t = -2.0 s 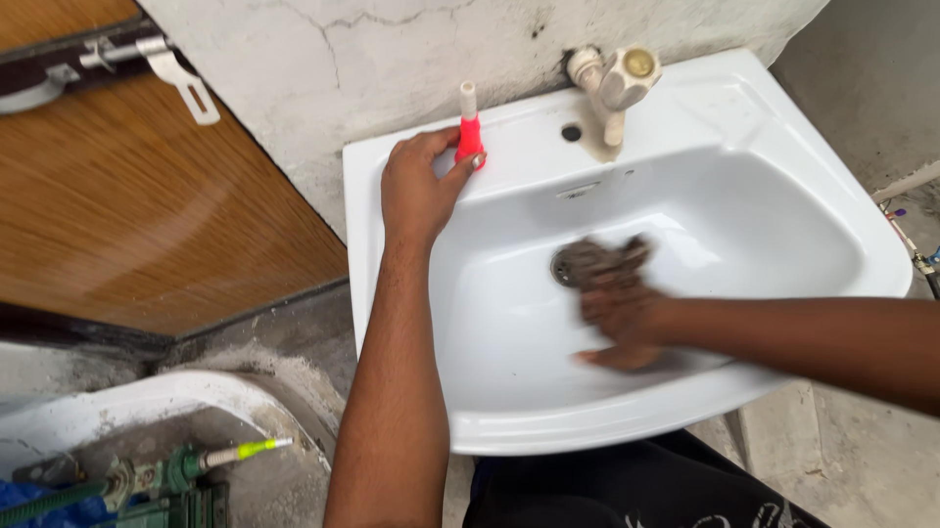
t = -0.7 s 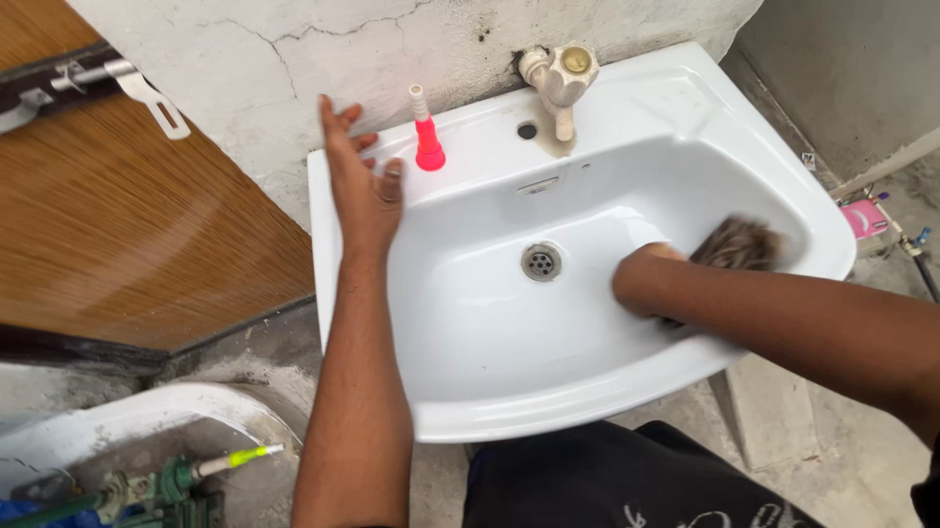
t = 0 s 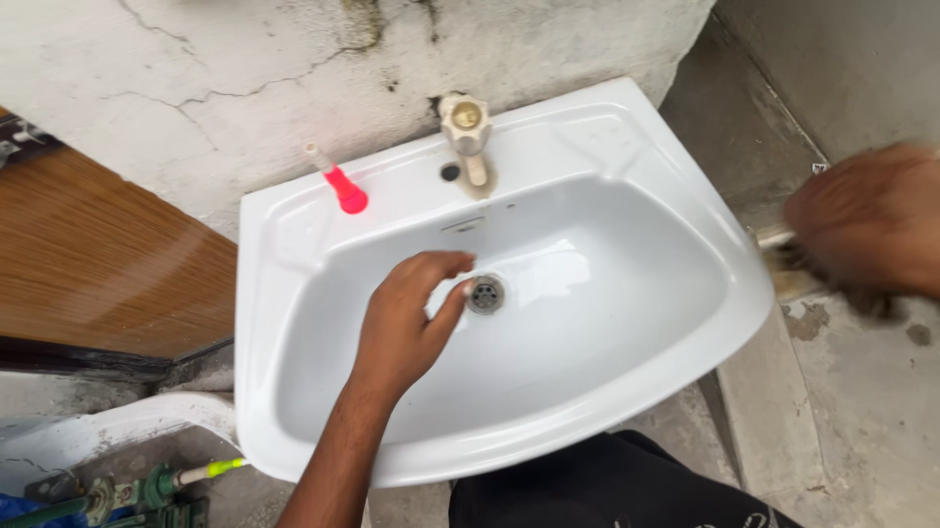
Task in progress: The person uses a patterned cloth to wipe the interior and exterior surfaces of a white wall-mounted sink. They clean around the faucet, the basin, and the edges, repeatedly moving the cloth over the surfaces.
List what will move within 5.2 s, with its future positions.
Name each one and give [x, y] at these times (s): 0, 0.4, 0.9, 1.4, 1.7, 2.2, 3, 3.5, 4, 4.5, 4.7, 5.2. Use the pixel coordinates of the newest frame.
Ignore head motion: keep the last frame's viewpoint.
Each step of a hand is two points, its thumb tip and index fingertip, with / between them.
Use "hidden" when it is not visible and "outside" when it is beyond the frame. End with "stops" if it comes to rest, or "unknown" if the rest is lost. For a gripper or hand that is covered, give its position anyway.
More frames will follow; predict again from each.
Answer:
leopard-print cloth: [840, 273] [614, 242] [645, 261] [531, 287] [633, 257] [658, 178] [738, 233] [718, 180] [690, 138] [677, 109] [703, 180] [708, 174]
left hand: [469, 286]/[471, 260] [602, 250]/[594, 182] [686, 250]/[640, 233] [559, 284]/[543, 276] [653, 263]/[628, 239] [665, 199]/[674, 166] [721, 256]/[744, 240] [705, 202]/[728, 188] [674, 175]/[702, 156] [664, 139]/[682, 121] [680, 209]/[711, 187] [682, 206]/[708, 189]
right hand: [752, 256]/[803, 271] [657, 229]/[634, 203] [736, 129]/[713, 122] [743, 182]/[739, 167] [691, 189]/[684, 178] [842, 206]/[776, 198] [829, 233]/[781, 209] [805, 239]/[768, 219] [781, 243]/[741, 224] [767, 253]/[741, 229] [768, 262]/[753, 227] [772, 268]/[748, 238]

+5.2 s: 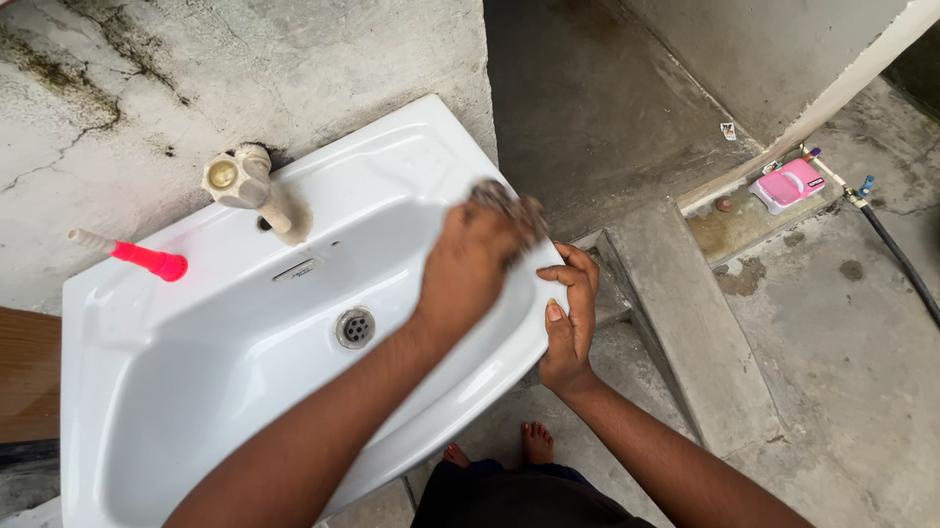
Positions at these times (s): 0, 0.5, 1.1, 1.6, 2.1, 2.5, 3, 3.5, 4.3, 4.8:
leopard-print cloth: [508, 214] [467, 161] [473, 171] [436, 134] [430, 131] [511, 221] [500, 253] [447, 157] [498, 211] [453, 161]
left hand: [491, 247]/[510, 228] [471, 187]/[472, 167] [472, 198]/[477, 182] [452, 160]/[443, 140] [444, 158]/[435, 140] [516, 255]/[520, 228] [478, 281]/[484, 211] [444, 219]/[432, 183] [448, 215]/[452, 154] [436, 205]/[430, 150]
right hand: [552, 304]/[542, 274] [548, 309]/[536, 276] [548, 309]/[537, 278] [547, 308]/[537, 279] [546, 310]/[537, 281] [538, 308]/[560, 252] [494, 273]/[498, 236] [444, 184]/[442, 137] [488, 238]/[492, 174] [463, 174]/[450, 136]

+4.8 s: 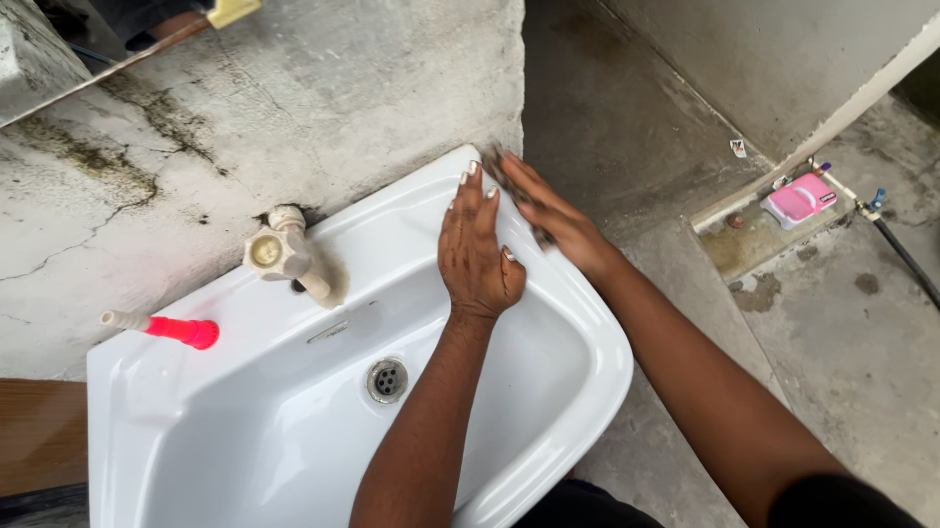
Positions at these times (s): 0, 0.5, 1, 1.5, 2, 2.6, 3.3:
leopard-print cloth: [515, 195] [600, 302] [559, 264] [481, 164] [520, 220] [552, 262] [600, 353]
left hand: [502, 240]/[495, 188] [501, 235]/[501, 194] [500, 234]/[496, 198] [507, 223]/[487, 170] [527, 239]/[459, 160] [515, 229]/[451, 151] [510, 237]/[463, 159]
right hand: [529, 209]/[510, 170] [623, 309]/[592, 281] [587, 285]/[563, 261] [509, 188]/[492, 173] [544, 237]/[528, 220] [573, 273]/[552, 265] [627, 363]/[602, 358]

